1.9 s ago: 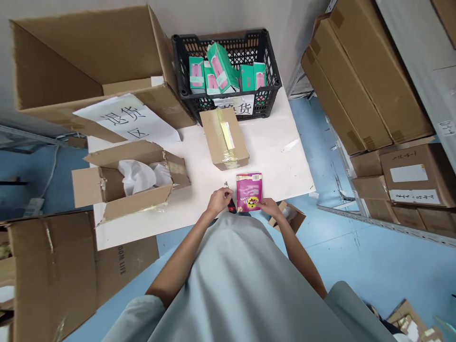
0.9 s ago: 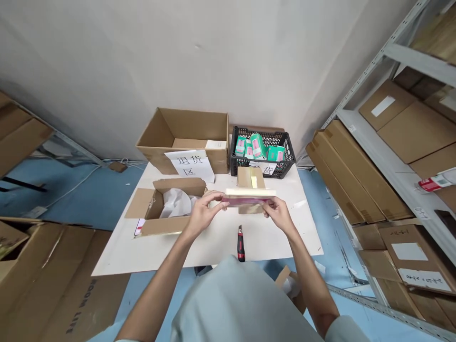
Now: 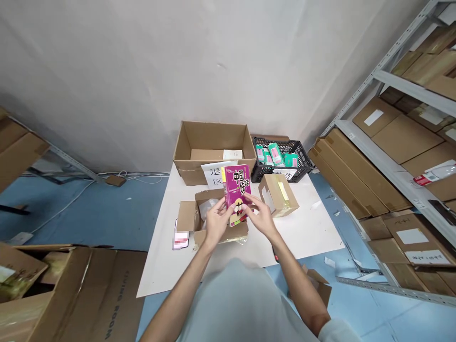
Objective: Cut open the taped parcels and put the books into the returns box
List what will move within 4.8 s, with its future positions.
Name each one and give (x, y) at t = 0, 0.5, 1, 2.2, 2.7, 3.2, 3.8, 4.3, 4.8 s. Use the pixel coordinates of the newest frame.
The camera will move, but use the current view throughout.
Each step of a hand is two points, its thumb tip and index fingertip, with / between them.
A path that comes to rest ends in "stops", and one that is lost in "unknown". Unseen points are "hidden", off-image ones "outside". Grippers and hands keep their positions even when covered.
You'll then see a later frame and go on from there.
purple paperback book: (237, 193) (241, 197) (245, 192) (255, 186) (254, 201) (253, 199) (251, 190) (253, 195) (267, 200)
left hand: (238, 204)/(234, 194) (225, 200)/(224, 192) (242, 196)/(239, 191) (250, 189)/(244, 183) (247, 190)/(242, 187) (248, 195)/(246, 192) (256, 182)/(244, 189) (259, 196)/(255, 195) (274, 209)/(278, 197)
right hand: (241, 205)/(240, 195) (250, 195)/(246, 191) (263, 187)/(261, 179) (279, 185)/(272, 180) (280, 191)/(274, 186) (281, 190)/(274, 190) (279, 183)/(274, 190) (273, 195)/(271, 194) (272, 200)/(270, 199)

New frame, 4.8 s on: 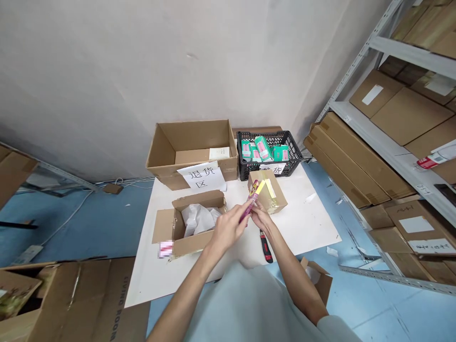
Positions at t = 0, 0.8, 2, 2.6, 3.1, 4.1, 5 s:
purple paperback book: (252, 200) (201, 198) (210, 126) (209, 155) stops
open cardboard box with white wrapping: (195, 222) (195, 222) (195, 222) (195, 222) (199, 224) (354, 287) (359, 317)
left hand: (248, 216)/(253, 202) (217, 207)/(218, 218) (183, 160)/(178, 146) (140, 232)/(161, 230) unknown
right hand: (249, 204)/(252, 201) (203, 220)/(195, 217) (220, 155)/(223, 148) (227, 220)/(229, 221) (219, 221)/(223, 219) outside/(416, 341) (309, 256)/(303, 252)

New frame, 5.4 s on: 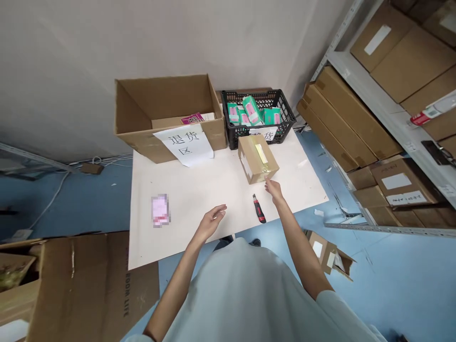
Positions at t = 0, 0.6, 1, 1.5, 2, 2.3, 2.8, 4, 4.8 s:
cardboard parcel with yellow tape: (257, 159) (240, 176) (230, 185) (222, 206) (220, 205) (217, 202) (218, 202) (222, 198) (234, 191)
left hand: (227, 211)/(227, 206) (203, 194)/(202, 188) (216, 204)/(203, 185) (210, 226)/(200, 212) (194, 205)/(193, 204) (195, 204)/(197, 207) (205, 222)/(200, 218) (199, 206)/(193, 201) (225, 203)/(222, 190)

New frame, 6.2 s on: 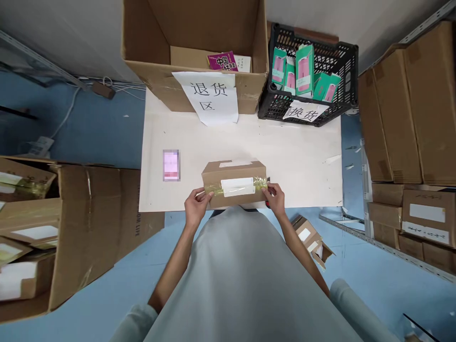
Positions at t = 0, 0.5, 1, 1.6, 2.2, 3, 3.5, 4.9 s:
cardboard parcel with yellow tape: (234, 182) (235, 168) (229, 179) (230, 177) (227, 180) (219, 180) (220, 180) (234, 180)
red and black utility knife: (269, 193) (269, 193) (281, 197) (278, 193) (177, 198) (146, 182) (149, 181) (266, 175)
left hand: (213, 191)/(206, 189) (212, 172)/(206, 172) (204, 183)/(198, 181) (205, 184)/(200, 176) (204, 185)/(203, 178) (203, 185)/(205, 178) (203, 185)/(205, 178) (210, 183)/(208, 177)
right hand: (263, 186)/(265, 186) (261, 168)/(263, 170) (266, 178)/(265, 182) (273, 188)/(273, 184) (224, 185)/(226, 181) (214, 183)/(212, 179) (215, 182)/(214, 179) (279, 180)/(274, 180)

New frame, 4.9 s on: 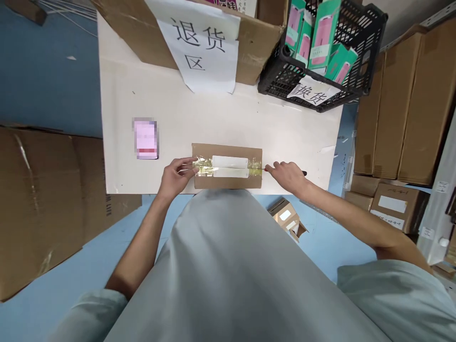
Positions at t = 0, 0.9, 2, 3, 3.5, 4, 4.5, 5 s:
cardboard parcel with yellow tape: (227, 166) (228, 166) (199, 175) (213, 166) (221, 160) (219, 158) (218, 158) (220, 163)
red and black utility knife: (274, 170) (270, 171) (211, 180) (208, 172) (208, 175) (199, 174) (195, 173) (199, 181)
left hand: (200, 168)/(196, 159) (224, 170)/(219, 151) (169, 175)/(164, 152) unknown
right hand: (278, 170)/(271, 169) (279, 171)/(267, 170) (220, 176)/(205, 177) (202, 174)/(202, 169) (205, 180)/(206, 162) (196, 176)/(197, 159) (196, 180)/(196, 174) (198, 186)/(200, 180)

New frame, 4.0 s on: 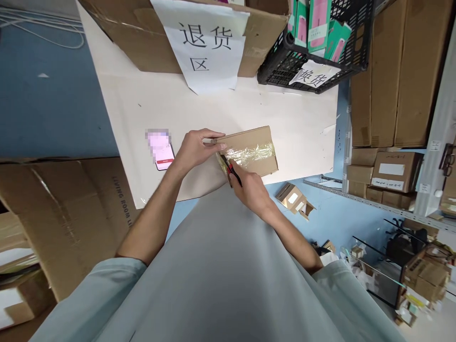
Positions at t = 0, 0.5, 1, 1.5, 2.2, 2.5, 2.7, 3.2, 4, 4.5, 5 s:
cardboard parcel with yellow tape: (247, 155) (245, 155) (247, 159) (248, 158) (248, 159) (249, 155) (246, 156) (244, 157) (241, 160) (231, 163) (248, 161)
red and black utility knife: (232, 172) (227, 172) (232, 179) (243, 180) (261, 175) (283, 165) (279, 162) (276, 161) (279, 174) (262, 159) (276, 162)
left hand: (230, 145)/(226, 136) (227, 148)/(226, 138) (226, 150)/(227, 141) (230, 147)/(226, 140) (235, 148)/(233, 136) (269, 156)/(274, 153) (266, 157)/(274, 152) (266, 157)/(273, 152) (252, 165)/(260, 152) (223, 177)/(220, 159) (235, 172)/(217, 157)
right hand: (232, 174)/(227, 159) (231, 178)/(227, 173) (234, 183)/(231, 178) (243, 183)/(235, 182) (266, 180)/(258, 165) (285, 170)/(283, 157) (281, 165)/(279, 152) (279, 168)/(278, 154) (282, 176)/(280, 164) (260, 151)/(258, 155) (275, 152)/(272, 158)

